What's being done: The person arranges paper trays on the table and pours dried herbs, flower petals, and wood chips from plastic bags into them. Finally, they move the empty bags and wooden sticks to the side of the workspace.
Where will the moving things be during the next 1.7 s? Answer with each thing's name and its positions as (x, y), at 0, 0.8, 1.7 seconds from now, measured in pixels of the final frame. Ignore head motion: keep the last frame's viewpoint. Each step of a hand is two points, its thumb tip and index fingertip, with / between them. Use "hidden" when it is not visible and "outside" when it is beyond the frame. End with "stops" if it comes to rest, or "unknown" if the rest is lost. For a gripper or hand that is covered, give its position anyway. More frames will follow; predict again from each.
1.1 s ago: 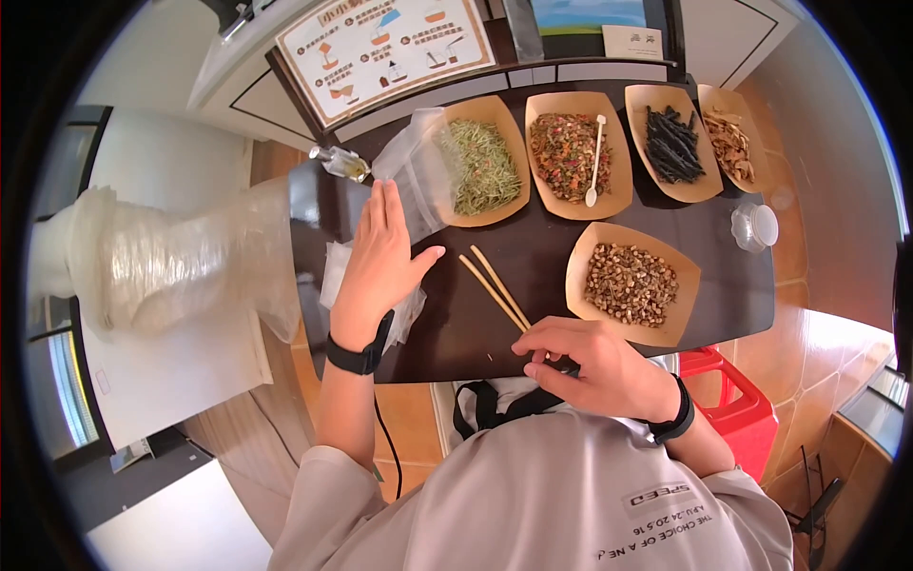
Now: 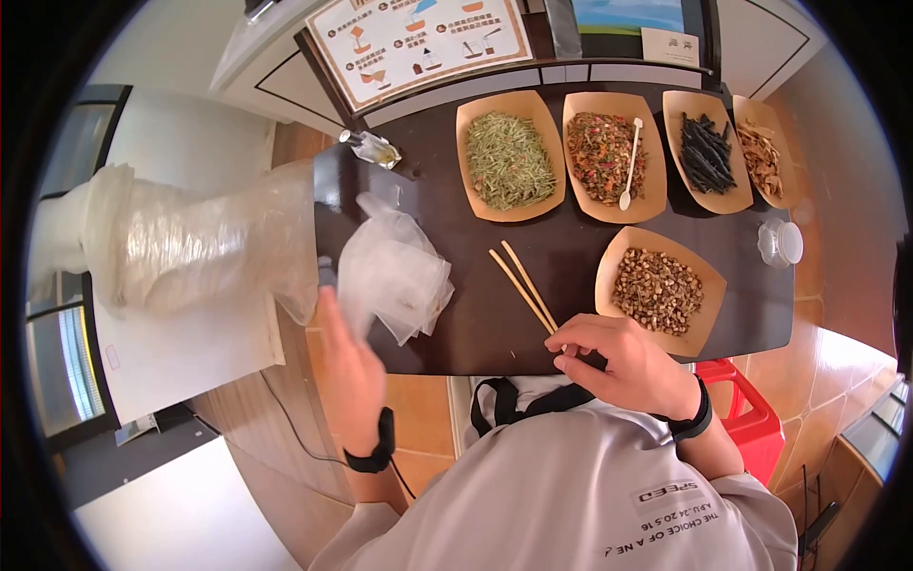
paper tray of brown wood chips: (659, 290) (659, 290) (639, 294)
left hand: (350, 345)/(329, 288) (440, 286)/(410, 242) (530, 324)/(523, 308)
right hand: (565, 362)/(559, 346) (648, 345)/(644, 324) (704, 308)/(705, 286)

